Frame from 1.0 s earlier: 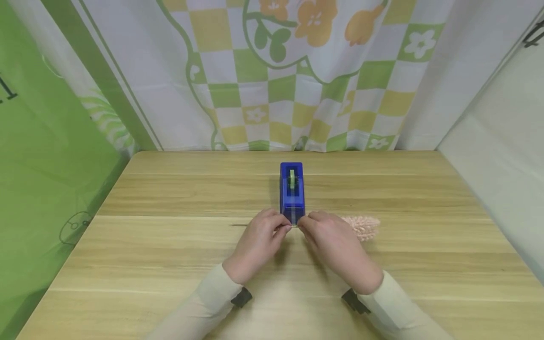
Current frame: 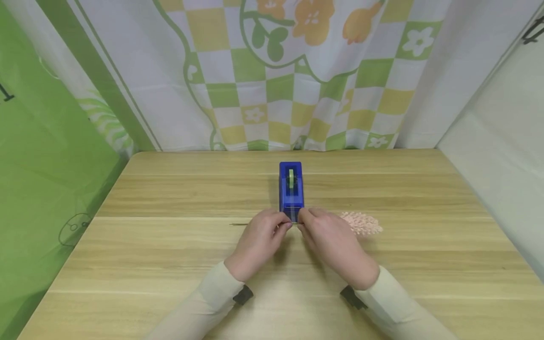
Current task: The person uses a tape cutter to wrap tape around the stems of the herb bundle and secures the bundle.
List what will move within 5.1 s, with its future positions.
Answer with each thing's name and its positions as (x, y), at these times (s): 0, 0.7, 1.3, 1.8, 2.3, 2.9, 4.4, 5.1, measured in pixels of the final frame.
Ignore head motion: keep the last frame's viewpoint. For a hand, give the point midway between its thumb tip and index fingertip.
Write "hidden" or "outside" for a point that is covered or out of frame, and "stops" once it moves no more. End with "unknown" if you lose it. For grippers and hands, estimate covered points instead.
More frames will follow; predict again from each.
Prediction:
pink herb bundle: (359, 223) (360, 226) (356, 219) (355, 215) (357, 214) (356, 219) (352, 208) (354, 211)
left hand: (294, 225) (294, 223) (295, 222) (295, 222) (293, 219) (294, 217) stops
right hand: (305, 225) (302, 224) (304, 222) (303, 224) (303, 220) (302, 220) (302, 217) (300, 214)

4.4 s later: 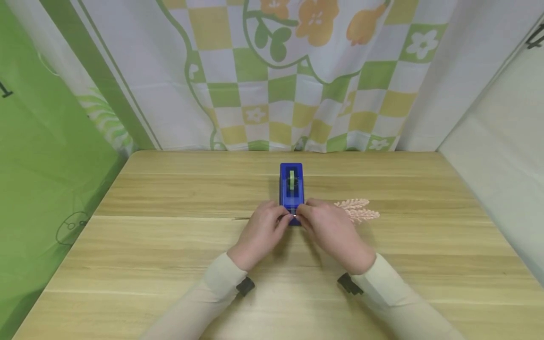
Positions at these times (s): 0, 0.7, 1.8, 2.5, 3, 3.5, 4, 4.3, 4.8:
left hand: (295, 218) (296, 216) (292, 212) (292, 203) stops

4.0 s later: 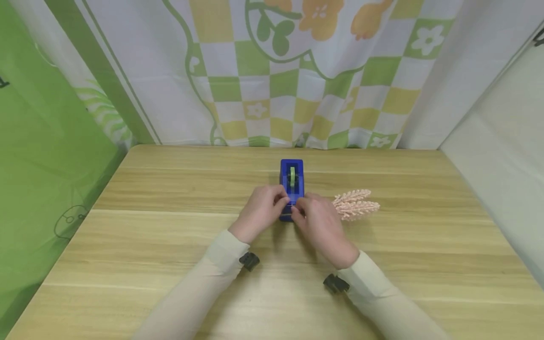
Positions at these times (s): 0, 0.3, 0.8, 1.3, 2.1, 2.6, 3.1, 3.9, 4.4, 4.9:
pink herb bundle: (352, 206) (351, 203) (350, 201) (351, 201) (357, 207) (359, 210) (362, 215) (366, 220) (364, 226) (362, 227)
left hand: (293, 201) (292, 201) (292, 201) (293, 201) (295, 214) (296, 216) (296, 217) (296, 218) (295, 220) (294, 225)
right hand: (299, 213) (299, 212) (299, 213) (300, 215) (299, 213) (301, 213) (302, 214) (302, 219) (298, 222) (299, 227)

